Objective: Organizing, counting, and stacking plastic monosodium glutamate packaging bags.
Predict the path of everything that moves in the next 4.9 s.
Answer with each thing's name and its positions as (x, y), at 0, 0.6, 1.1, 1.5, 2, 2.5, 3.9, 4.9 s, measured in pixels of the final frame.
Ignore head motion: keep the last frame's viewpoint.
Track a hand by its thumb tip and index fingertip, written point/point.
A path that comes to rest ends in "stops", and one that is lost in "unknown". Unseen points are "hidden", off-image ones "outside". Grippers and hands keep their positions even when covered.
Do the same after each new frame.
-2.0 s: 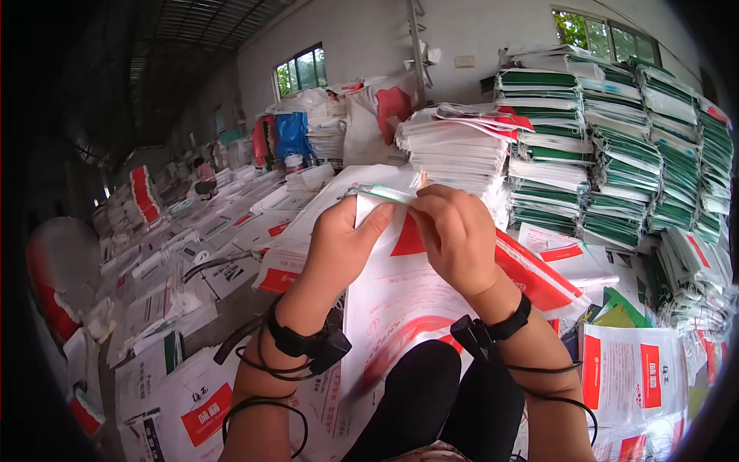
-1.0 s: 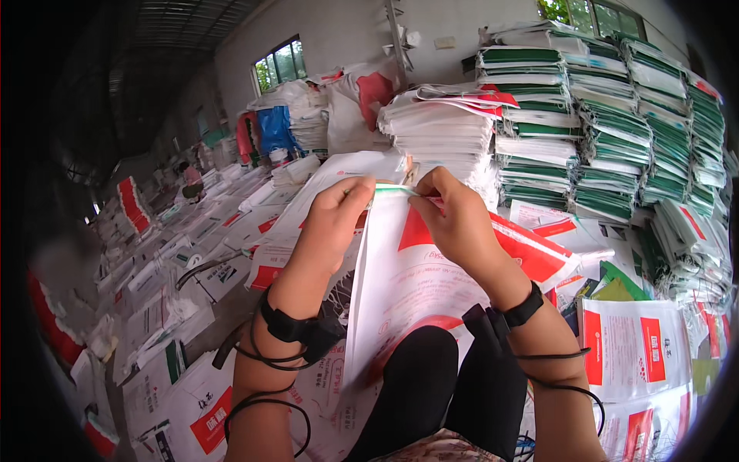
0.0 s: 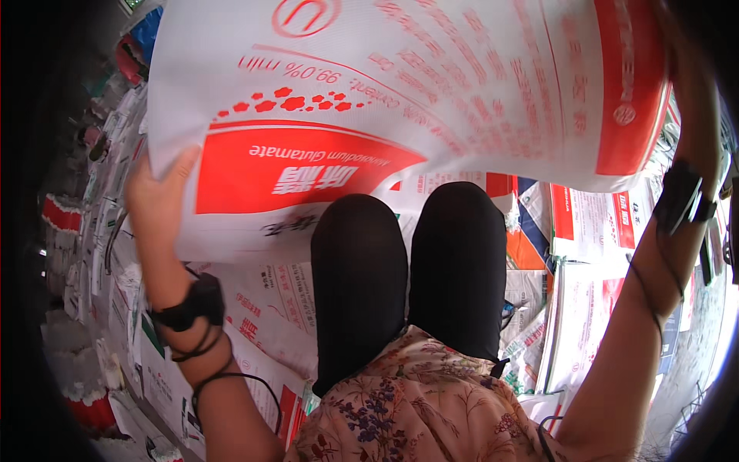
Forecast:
white and red MSG bag with Chinese lettering: (381, 104) (387, 178) (401, 147) (421, 129) (416, 152) (402, 154) (409, 148) (413, 152)
left hand: (194, 151)/(186, 144) (276, 214)/(268, 207) (283, 116)/(275, 114) (333, 105)/(336, 89) (351, 218)/(355, 224) (342, 214)/(349, 222) (337, 205)/(344, 214) (338, 205)/(343, 213)

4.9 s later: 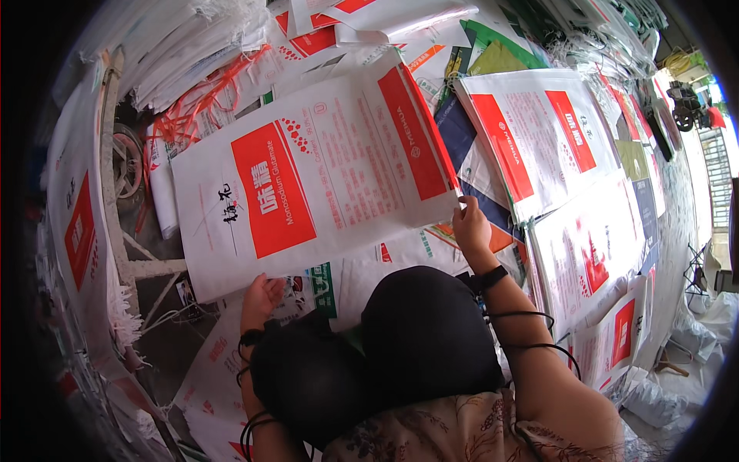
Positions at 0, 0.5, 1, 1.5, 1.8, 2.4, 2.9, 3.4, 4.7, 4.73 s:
white and red MSG bag with Chinese lettering: (309, 182) (291, 193) stops
white and red MSG bag with Chinese lettering: (83, 248) (83, 248) (83, 248) (92, 265) (93, 251) (88, 268) (70, 201) (86, 227) stops
left hand: (261, 273)/(272, 275) (266, 286)/(274, 286) (181, 366)/(181, 348) (142, 414)/(134, 389) (142, 384)/(135, 373) (138, 376)/(123, 407) (131, 344)/(118, 343) (112, 325)/(111, 328) (107, 332)/(105, 343) (108, 337)/(106, 351)
right hand: (456, 210)/(463, 203) (460, 218)/(457, 208) (334, 175)/(320, 156) (155, 424)/(147, 411) (130, 395)/(132, 381) (129, 403)/(119, 386) unknown

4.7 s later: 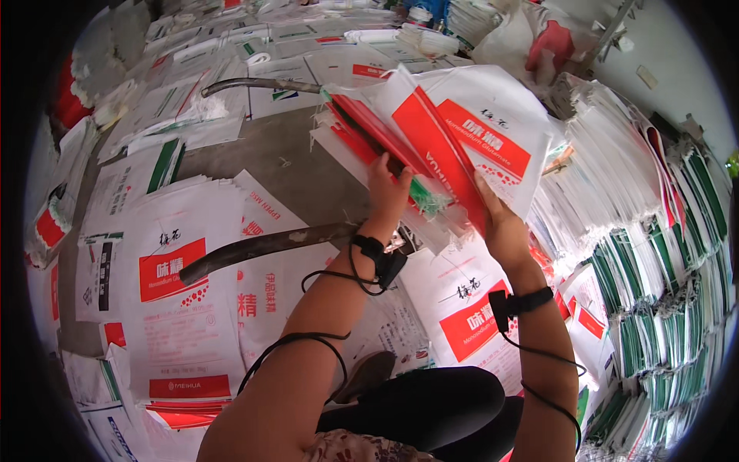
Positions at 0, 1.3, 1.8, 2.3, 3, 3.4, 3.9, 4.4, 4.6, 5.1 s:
white and red MSG bag with Chinese lettering: (471, 141) (486, 195) (598, 271) (557, 405) (504, 400) (514, 356) (488, 355) (496, 345) (496, 337) (506, 346)
left hand: (407, 168)/(387, 153) (506, 299)/(511, 283) (459, 218)/(457, 181) (545, 347)/(549, 335) (457, 348)/(457, 336) (531, 262)/(548, 257) (374, 314)/(370, 304) (391, 300)/(390, 304) (392, 294)/(390, 301) (397, 294)/(393, 301)
right hand: (493, 212)/(481, 175) (525, 315)/(527, 291) (683, 380)/(682, 373) outside/(546, 459) (481, 444)/(487, 439) (505, 440)/(505, 436) (503, 436)/(500, 435) (522, 417)/(519, 415) (518, 412)/(520, 413) (504, 425)/(515, 421)

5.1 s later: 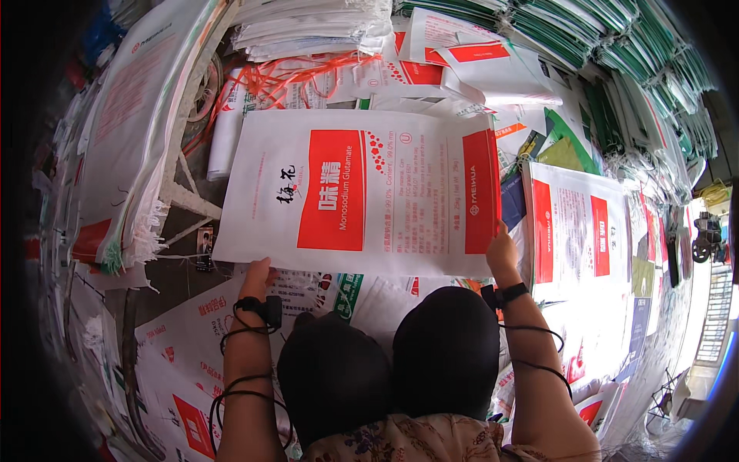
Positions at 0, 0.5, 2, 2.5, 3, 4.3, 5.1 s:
white and red MSG bag with Chinese lettering: (367, 193) (356, 198) (310, 236) stops
left hand: (263, 257)/(270, 262) (266, 266)/(273, 273) (289, 301)/(282, 287) (197, 356)/(191, 353) (262, 354)/(251, 342) (115, 323)/(113, 320) (133, 306)/(140, 319)
right hand: (492, 237)/(499, 220) (495, 234)/(498, 220) (517, 242)/(518, 227) (495, 242)/(485, 227) (489, 249)/(474, 239) (312, 325)/(298, 307) (107, 222)/(122, 209)

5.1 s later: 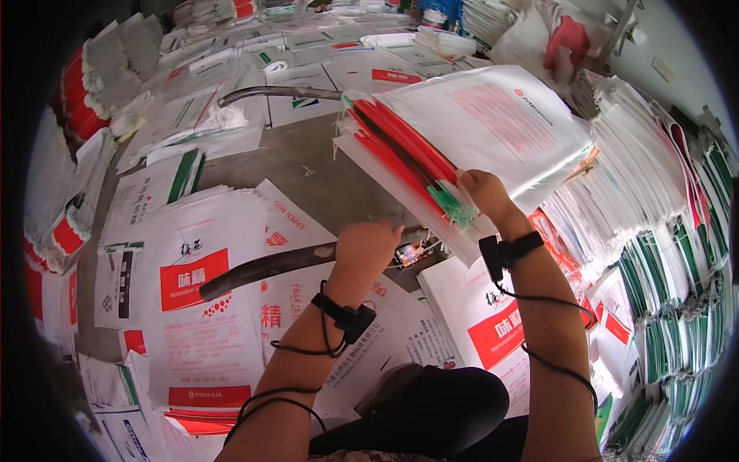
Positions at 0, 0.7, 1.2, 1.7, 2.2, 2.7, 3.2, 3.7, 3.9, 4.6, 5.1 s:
stack of white bags with red and green edges: (462, 150) (466, 153) (470, 152) (468, 182) (471, 200) (475, 201) (463, 206) stops
white Meihua bag with red band: (479, 125) (483, 128) (485, 129) (487, 155) (501, 180) (509, 181) (502, 181) (513, 176) (526, 150) (483, 194) (175, 206)
left hand: (403, 229)/(383, 236) (404, 230)/(384, 235) (403, 228)/(383, 235) (398, 230)/(381, 235) (432, 258)/(432, 246) (470, 281)/(475, 265) (464, 297)/(474, 277) (467, 297)/(479, 276) (461, 299)/(474, 278) (392, 218)/(392, 208) (139, 335)/(134, 325)
right hand: (458, 173)/(462, 181) (443, 196)/(450, 167) (446, 189)/(448, 172) (510, 262)/(501, 235) (520, 329)/(534, 287) (535, 310)/(539, 288) (524, 318)/(528, 293) (557, 268)/(554, 259) (597, 253)/(595, 238) (490, 343)/(485, 328) (524, 321)/(519, 304)

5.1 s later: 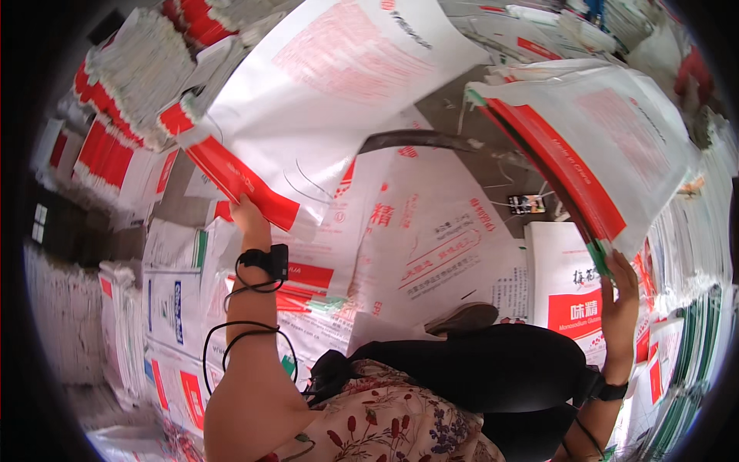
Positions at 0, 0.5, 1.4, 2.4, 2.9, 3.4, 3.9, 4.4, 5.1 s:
white Meihua bag with red band: (318, 92) (296, 185) (251, 174) (332, 189) stops
white Meihua bag with red band: (600, 150) (600, 150) (600, 150) (600, 150) (620, 146) (632, 133) (618, 142) (626, 144) (645, 129)
left hand: (242, 190)/(239, 182) (272, 257)/(272, 256) (249, 276)/(242, 272) (568, 233)/(581, 219) (564, 232)/(576, 219) (564, 234)/(580, 217) (564, 235)/(583, 218) (551, 239)/(576, 222) (550, 236)/(574, 219)
right hand: (609, 279)/(610, 258) (612, 285)/(608, 264) (594, 278)/(591, 258) (605, 263)/(612, 247) (600, 250)/(603, 237) (634, 233)/(629, 211) (603, 232)/(603, 224) (603, 252)/(601, 230) (659, 239)/(652, 194)

